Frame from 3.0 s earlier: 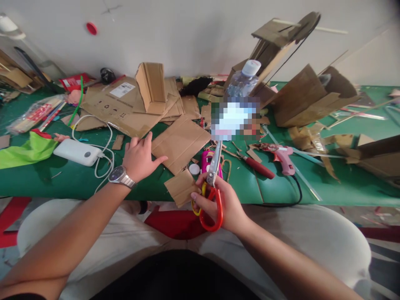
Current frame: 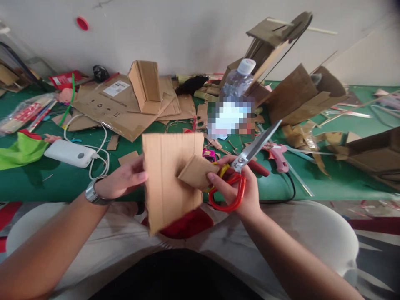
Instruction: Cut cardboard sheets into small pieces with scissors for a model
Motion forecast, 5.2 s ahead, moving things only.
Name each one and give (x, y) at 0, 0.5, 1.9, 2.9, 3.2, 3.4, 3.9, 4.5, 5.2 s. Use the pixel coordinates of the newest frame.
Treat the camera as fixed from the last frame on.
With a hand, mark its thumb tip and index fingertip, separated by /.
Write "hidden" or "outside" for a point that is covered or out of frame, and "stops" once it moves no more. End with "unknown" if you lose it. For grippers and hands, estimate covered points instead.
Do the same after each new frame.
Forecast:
scissors with red and yellow handles: (239, 164) (229, 168) (203, 188) (204, 194) (202, 193) (202, 193) (196, 194) (236, 163) (220, 188)
large cardboard sheet: (173, 178) (175, 203) (193, 237) (190, 240) (189, 241) (191, 242) (187, 245) (183, 228) (190, 235)
small cardboard rectangle: (198, 172) (191, 183) (185, 193) (183, 193) (182, 193) (182, 193) (177, 193) (171, 192) (178, 210)
left hand: (154, 179)/(163, 168) (163, 164)/(168, 157) (173, 188)/(186, 176) (178, 189)/(185, 178) (176, 185)/(183, 178) (174, 182)/(181, 179) (180, 193)/(180, 182) (165, 195)/(170, 179) (166, 209)/(179, 196)
right hand: (207, 173)/(218, 165) (200, 180)/(211, 172) (184, 211)/(193, 184) (185, 211)/(196, 188) (183, 210)/(194, 188) (183, 210)/(193, 187) (180, 211)/(189, 190) (220, 174)/(228, 166) (212, 225)/(215, 200)

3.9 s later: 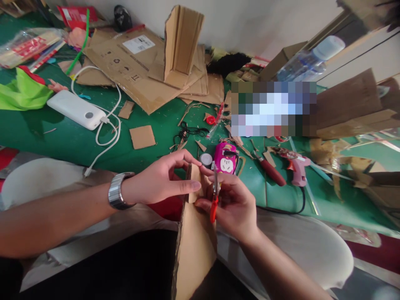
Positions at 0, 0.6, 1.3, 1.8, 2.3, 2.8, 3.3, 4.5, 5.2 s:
scissors with red and yellow handles: (216, 188) (281, 168) (252, 191) (333, 151) (206, 185) (230, 186) (242, 170) (234, 178) (235, 180)
large cardboard sheet: (196, 237) (197, 221) (208, 230) (236, 157) (252, 143) (268, 125) (224, 123) (220, 148) (220, 145)
small cardboard rectangle: (195, 183) (191, 181) (193, 200) (170, 119) (193, 145) (207, 153) (195, 148) (202, 167) (203, 169)
left hand: (203, 185)/(201, 172) (183, 182)/(192, 167) (180, 196)/(197, 186) (166, 125)/(163, 109) (195, 150)/(180, 140) (203, 160)/(184, 155) (195, 149)/(198, 144) (193, 157)/(203, 149) (194, 164)/(202, 150)
right hand: (194, 202)/(208, 183) (258, 175)/(265, 168) (242, 231)/(239, 201) (256, 178)/(258, 176) (198, 165)/(198, 158) (216, 166)/(218, 176) (221, 166)/(230, 172) (202, 193)/(218, 173) (203, 194)/(215, 171)

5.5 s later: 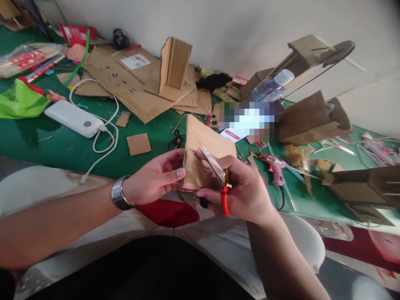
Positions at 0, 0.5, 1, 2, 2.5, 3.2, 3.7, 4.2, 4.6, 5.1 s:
scissors with red and yellow handles: (223, 179) (222, 180) (222, 181) (233, 169) (198, 198) (235, 179) (234, 176) (237, 176) (235, 174) (225, 168)
large cardboard sheet: (209, 150) (207, 150) (206, 149) (198, 149) (209, 133) (225, 110) (232, 128) (232, 125) (230, 122) (215, 116)
small cardboard rectangle: (197, 170) (195, 171) (195, 172) (179, 168) (178, 162) (176, 153) (185, 162) (186, 162) (185, 161) (178, 151)
left hand: (187, 171)/(193, 154) (189, 171)/(192, 157) (188, 173)/(193, 159) (184, 168)/(178, 149) unknown
right hand: (196, 192)/(207, 173) (195, 194)/(206, 175) (194, 196)/(207, 176) (207, 188)/(214, 173) (186, 225)/(191, 212) (195, 180)/(218, 181) (193, 175)/(218, 176) (198, 174)/(220, 176) (198, 172)/(219, 174) (208, 166)/(209, 171)

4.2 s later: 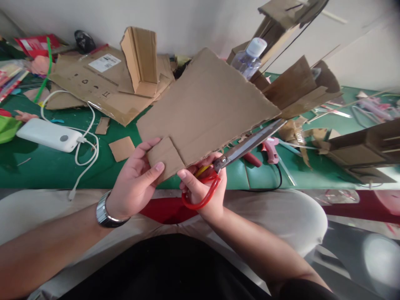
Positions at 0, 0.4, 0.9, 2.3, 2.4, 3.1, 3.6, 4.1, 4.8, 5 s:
scissors with red and yellow handles: (219, 163) (218, 162) (207, 158) (180, 173) (179, 172) (178, 174) (177, 174) (174, 185) (175, 184) (178, 180)
large cardboard sheet: (205, 110) (202, 108) (187, 105) (146, 74) (151, 77) (164, 99) (172, 110) (133, 87) (157, 102) (155, 97)
small cardboard rectangle: (166, 158) (166, 158) (157, 149) (129, 123) (131, 125) (144, 141) (148, 144) (123, 127) (138, 137) (137, 132)
left hand: (165, 162)/(158, 140) (165, 161)/(158, 140) (156, 151)/(150, 132) (145, 139)/(126, 120) (147, 141)/(131, 122) (161, 152)/(150, 137) (161, 155)/(155, 140) (134, 127)/(137, 125) (137, 135)/(143, 130) unknown
right hand: (177, 169)/(205, 166) (178, 167)/(204, 165) (188, 159)/(193, 163) (178, 184)/(170, 178) (178, 183)/(168, 177) (176, 186)/(168, 179) (176, 185)/(170, 181) (187, 198)/(166, 198) (183, 204)/(165, 197) (184, 194)/(168, 192)

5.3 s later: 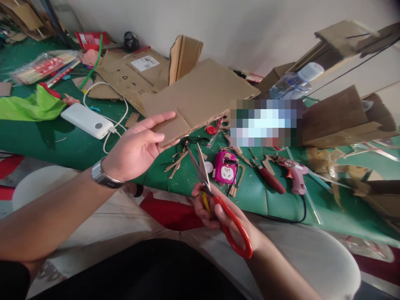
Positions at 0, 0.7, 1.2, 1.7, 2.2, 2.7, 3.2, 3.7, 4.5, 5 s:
scissors with red and yellow handles: (207, 187) (239, 188) (256, 185) (265, 181) (259, 179) (254, 179) (260, 184) (263, 189) (265, 191) (266, 191)
large cardboard sheet: (197, 98) (210, 110) (231, 131) (233, 133) (221, 139) (219, 145) (223, 147) (227, 147) (229, 146) (230, 147)
small cardboard rectangle: (173, 129) (186, 143) (205, 173) (210, 176) (208, 173) (208, 175) (209, 178) stops
left hand: (163, 135)/(176, 116) (180, 159)/(192, 131) (199, 198)/(212, 164) (194, 191)/(206, 153) (195, 181)/(202, 157) (195, 179)/(197, 159) (195, 184)/(197, 162) (194, 181)/(197, 164) (194, 181)/(197, 165) (192, 185)/(200, 165)
right hand: (214, 201)/(193, 196) (219, 196)/(222, 189) (220, 178)/(243, 183) (228, 178)/(245, 179) (228, 177)/(242, 177) (233, 179)/(234, 174) (235, 183)/(235, 180) (236, 188)/(236, 184) (233, 188)/(236, 186) (233, 189)/(237, 188)

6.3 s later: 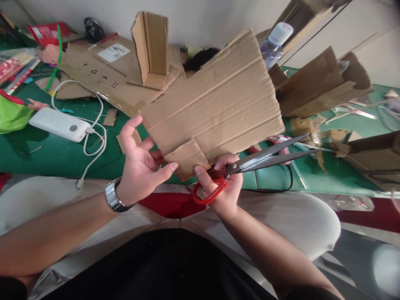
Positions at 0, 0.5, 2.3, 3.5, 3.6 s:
scissors with red and yellow handles: (230, 169) (222, 173) (187, 176) stops
large cardboard sheet: (214, 107) (202, 111) (177, 100) (179, 104) (179, 104)
small cardboard rectangle: (186, 158) (178, 163) (150, 141) (153, 145) (153, 145)
left hand: (181, 166)/(147, 120) (188, 169)/(190, 166) (163, 135)/(165, 133) (167, 136)/(167, 131) (167, 136)/(167, 132)
right hand: (197, 166)/(215, 171) (189, 173)/(208, 178) (189, 191)/(180, 187) (184, 186)/(180, 186) (183, 186)/(178, 185)

